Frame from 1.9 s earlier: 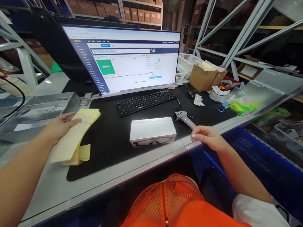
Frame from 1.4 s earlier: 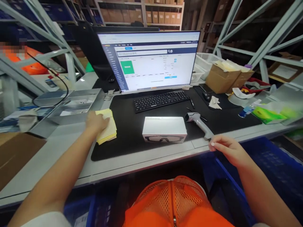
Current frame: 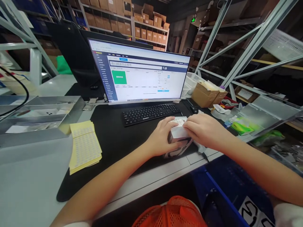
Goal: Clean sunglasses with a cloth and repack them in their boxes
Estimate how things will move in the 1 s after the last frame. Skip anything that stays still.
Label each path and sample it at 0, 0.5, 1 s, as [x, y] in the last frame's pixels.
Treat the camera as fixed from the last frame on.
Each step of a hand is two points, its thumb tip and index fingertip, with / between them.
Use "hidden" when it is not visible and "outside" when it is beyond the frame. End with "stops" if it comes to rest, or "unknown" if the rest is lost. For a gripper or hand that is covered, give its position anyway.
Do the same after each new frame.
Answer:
right hand: [186, 128]/[188, 130] [183, 130]/[186, 133] [186, 143]/[179, 130]

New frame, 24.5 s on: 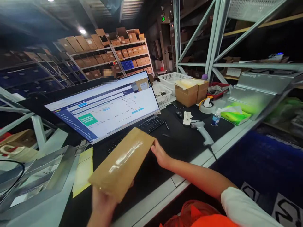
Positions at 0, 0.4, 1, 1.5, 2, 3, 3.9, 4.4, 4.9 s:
brown cardboard parcel: [123, 163] [134, 163] [131, 174] stops
thin black utility knife: hidden [173, 140] [173, 143] [161, 163] [153, 179] [159, 169] [163, 167] [159, 167] [157, 171]
left hand: [101, 168]/[115, 159] [109, 157]/[116, 153] [126, 190]/[138, 159] [135, 149]/[138, 146] [158, 159]/[154, 159] [117, 186]/[119, 186] [94, 212]/[89, 220] unknown
right hand: [152, 145]/[148, 138] [161, 153]/[159, 150] [177, 147]/[175, 143] [167, 167]/[161, 146] [160, 183]/[156, 170] [163, 171]/[156, 152] [168, 170]/[162, 162] [165, 170]/[159, 164] [163, 168]/[158, 166]

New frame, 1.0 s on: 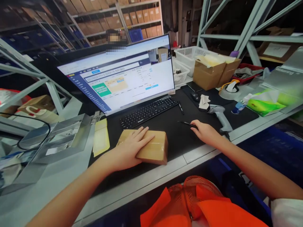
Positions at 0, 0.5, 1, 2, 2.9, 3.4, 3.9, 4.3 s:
thin black utility knife: [188, 124] [180, 140] [175, 153] [177, 145] [180, 144] [176, 144] [174, 147] [171, 154]
left hand: [142, 158]/[153, 134] [154, 123]/[158, 121] [179, 136]/[174, 135] [135, 154]/[136, 154] [117, 171]/[112, 175] unknown
right hand: [191, 128]/[189, 124] [185, 145]/[177, 125] [180, 157]/[173, 146] [179, 148]/[171, 130] [183, 147]/[176, 140] [180, 147]/[173, 141] [179, 145]/[172, 143] [179, 152]/[172, 147]

